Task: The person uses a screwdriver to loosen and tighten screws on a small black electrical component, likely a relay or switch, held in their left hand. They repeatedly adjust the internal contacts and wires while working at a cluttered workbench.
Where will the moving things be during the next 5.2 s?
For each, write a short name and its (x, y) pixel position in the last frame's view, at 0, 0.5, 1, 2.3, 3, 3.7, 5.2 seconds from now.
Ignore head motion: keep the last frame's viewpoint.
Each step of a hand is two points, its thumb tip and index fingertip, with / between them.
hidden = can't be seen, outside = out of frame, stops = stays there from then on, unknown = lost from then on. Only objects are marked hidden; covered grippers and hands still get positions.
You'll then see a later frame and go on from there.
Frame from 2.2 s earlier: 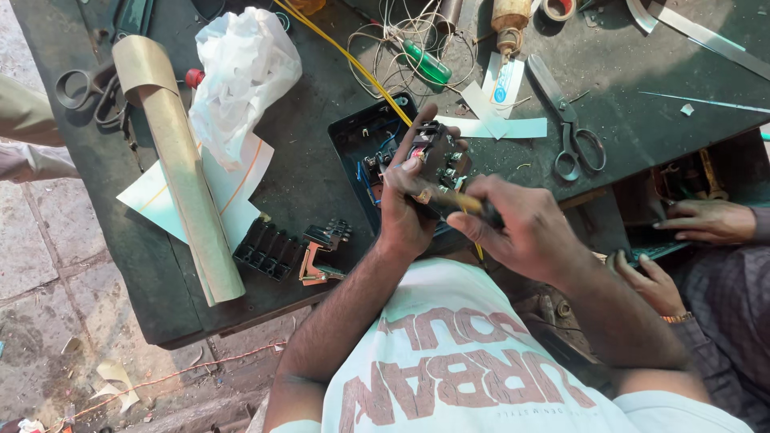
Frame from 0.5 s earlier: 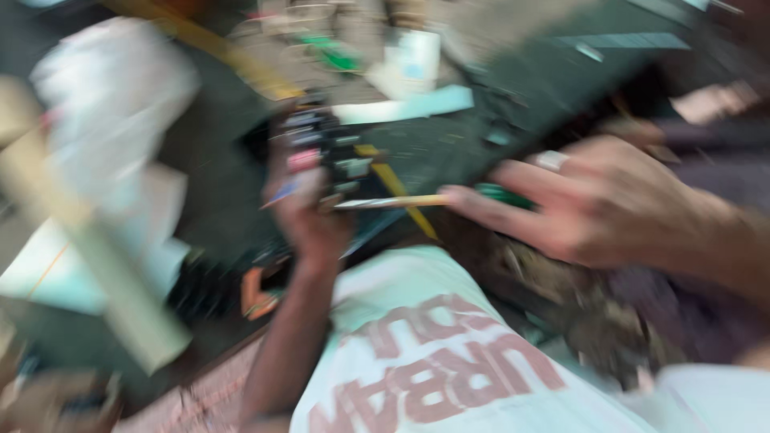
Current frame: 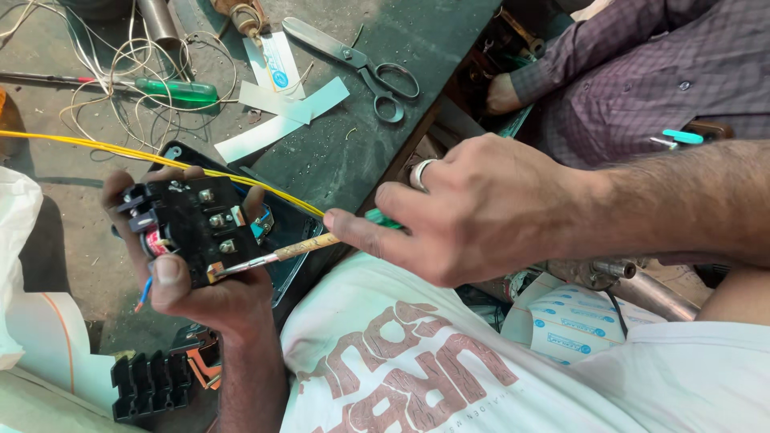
black relay with red coil: (186, 226) (185, 231) (185, 228) (187, 215) (105, 412) outside outside
green-handled screwdriver with tan-wrapped shaft: (310, 245) (337, 248) (294, 245) (335, 210) (331, 57) (30, 256) (61, 148)
white sheet with orange lines: (58, 349) (58, 349) (58, 349) (58, 349) (58, 349) (11, 345) (10, 327)
left hand: (172, 257)/(122, 178) (163, 263)/(119, 176) (147, 260)/(109, 169) (199, 228)/(188, 209) outside/(53, 377) outside outside
right hand: (409, 233)/(334, 214) (391, 276)/(328, 246) (396, 217)/(317, 212) (446, 205)/(454, 170) (376, 135)/(368, 110) (68, 284)/(52, 258) (82, 211)/(64, 189)

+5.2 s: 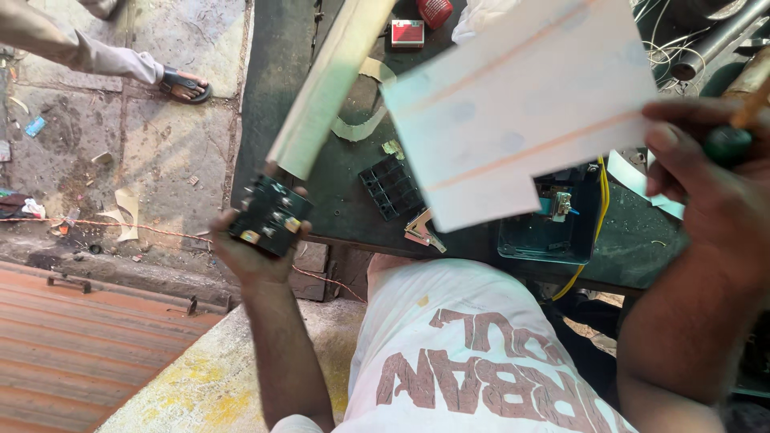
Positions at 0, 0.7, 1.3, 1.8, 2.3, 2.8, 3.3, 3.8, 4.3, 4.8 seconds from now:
black relay with red coil: (269, 216) (258, 279) (519, 241) (348, 195) (330, 234) (331, 230) (354, 236) (344, 226) (393, 218) (574, 213)
green-handled screwdriver with tan-wrapped shaft: (746, 118) (539, 166) (675, 308) (610, 154) (364, 71) (369, 88) (436, 94) (400, 84) (534, 129) (601, 272)
white sheet with orange lines: (517, 108) (425, 58) stops
tan paper roll: (331, 78) (331, 78) (331, 78) (331, 78) (359, 37) (381, 49) (403, 48) (412, 38) (374, 22) (374, 22)
left hand: (225, 212)/(268, 165) (257, 239)/(307, 183) (505, 212)/(547, 183) (308, 193)/(365, 135) (303, 228)/(331, 187) (312, 238)/(350, 191) (326, 251)/(381, 211) (320, 225)/(368, 189) (412, 151)/(450, 127) (573, 191)/(593, 151)
right hand: (651, 129)/(653, 109) (530, 204)/(522, 176) (649, 307)/(646, 285) (577, 173)/(580, 154) (398, 89)/(349, 33) (419, 76)/(368, 65) (457, 82)/(429, 61) (450, 78)/(395, 56) (554, 158)/(552, 111) (596, 291)/(622, 256)

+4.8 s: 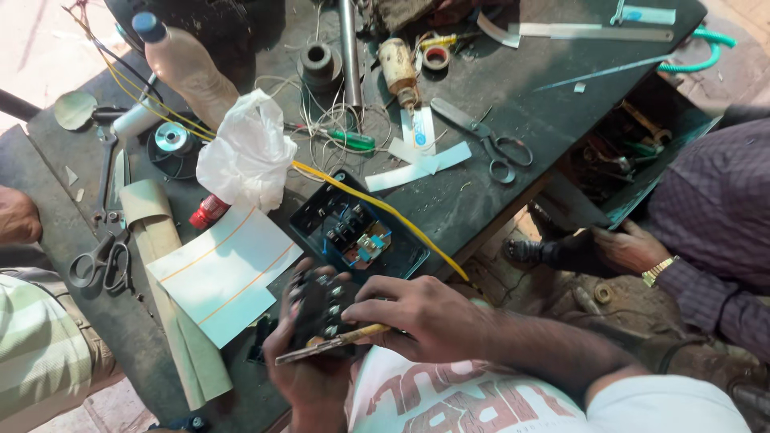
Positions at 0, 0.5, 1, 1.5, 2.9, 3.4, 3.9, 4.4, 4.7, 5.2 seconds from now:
black relay with red coil: (322, 310) (336, 295) (330, 294) (328, 280) (302, 278) (305, 277) (310, 276) (313, 277) (318, 290) (322, 290)
green-handled screwdriver with tan-wrapped shaft: (355, 336) (348, 323) (351, 314) (340, 314) (394, 299) (406, 293) (413, 276) (415, 278) (418, 249) (416, 251)
left hand: (286, 319)/(305, 263) (314, 306)/(319, 254) (305, 308)/(311, 253) (318, 295)/(312, 248) (289, 295)/(277, 235) (301, 296)/(284, 232) (308, 294)/(289, 234) (307, 295)/(293, 236) (294, 312)/(302, 239) (315, 315)/(309, 241)
right hand: (370, 345)/(353, 315) (364, 331)/(349, 305) (360, 322)/(341, 298) (349, 324)/(344, 306) (441, 322)/(406, 288) (452, 307)/(423, 275) (453, 292)/(456, 251) (458, 292)/(455, 252) (450, 274)/(456, 241) (451, 279)/(453, 243)

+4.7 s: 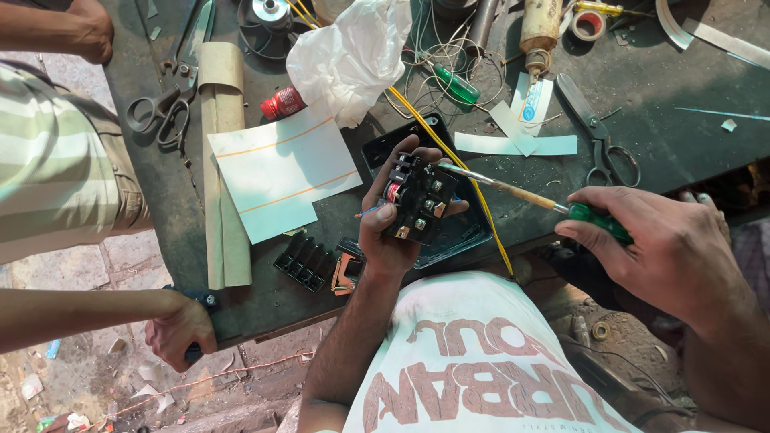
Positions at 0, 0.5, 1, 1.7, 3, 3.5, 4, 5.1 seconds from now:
black relay with red coil: (416, 197) (421, 199) (418, 199) (419, 200) (420, 209) (425, 206) (420, 213) (416, 212)
green-handled screwdriver with tan-wrapped shaft: (535, 200) (541, 200) (571, 197) (595, 202) (573, 204) (576, 199) (547, 206) (536, 210)
left hand: (390, 208)/(416, 139) (411, 220)/(423, 143) (410, 224)/(422, 145) (412, 225)/(422, 144) (413, 236)/(422, 154) (415, 235)/(425, 156) (411, 238)/(421, 160) (406, 233)/(412, 162)
right hand: (563, 239)/(584, 208) (563, 245)/(583, 208) (566, 235)/(574, 199) (581, 232)/(559, 204) (577, 236)/(599, 195) (587, 234)/(608, 199) (586, 240)/(599, 189) (582, 242)/(587, 205)

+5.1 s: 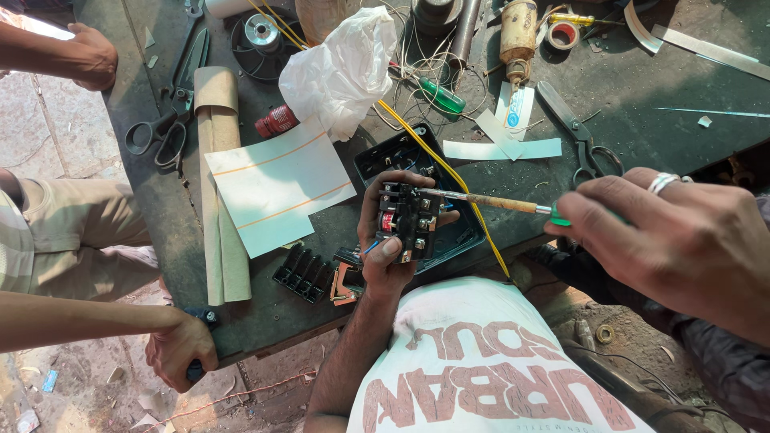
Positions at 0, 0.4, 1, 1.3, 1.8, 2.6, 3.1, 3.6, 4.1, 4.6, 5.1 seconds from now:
black relay with red coil: (407, 220) (415, 219) (408, 218) (411, 216) (414, 220) (425, 228) (429, 227) (424, 206) (417, 206) (412, 216) (417, 218)
green-handled screwdriver with tan-wrapped shaft: (511, 204) (520, 209) (513, 200) (477, 201) stops
left hand: (398, 240)/(401, 172) (404, 242)/(409, 174) (389, 232)/(402, 171) (391, 230)/(404, 169) (393, 234)/(409, 171) (414, 243)/(432, 180) (412, 240)/(434, 179) (405, 214)/(413, 164) (406, 217)/(405, 169) (397, 221)/(402, 174) (398, 221)/(410, 172)
right hand: (567, 240)/(569, 204) (561, 249)/(579, 200) (522, 215)/(536, 200) (552, 219)/(568, 189) (630, 216)/(640, 192) (447, 211)/(449, 196) (463, 209)/(465, 200) (426, 243)/(434, 225) (425, 253)/(430, 239) (435, 262)/(436, 194) (433, 257)/(440, 172)

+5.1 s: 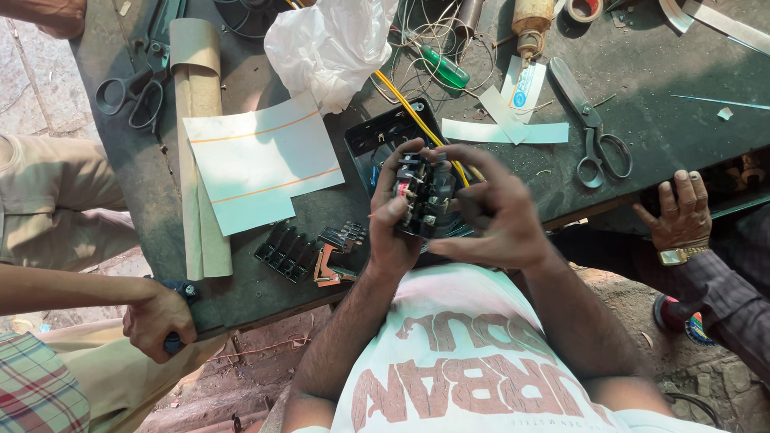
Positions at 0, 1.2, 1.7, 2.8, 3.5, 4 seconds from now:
small black relay cover plate: (443, 186) (526, 162) stops
left hand: (400, 199)/(416, 141) (386, 185)/(425, 135) (382, 186)/(431, 141) (374, 190)/(408, 134) (385, 198)/(409, 140) (395, 196)/(418, 138)
right hand: (436, 240)/(450, 145) (448, 223)/(455, 202) (467, 245)/(475, 235) (429, 249)/(456, 156) (439, 213)/(439, 198) (445, 213)/(448, 196)

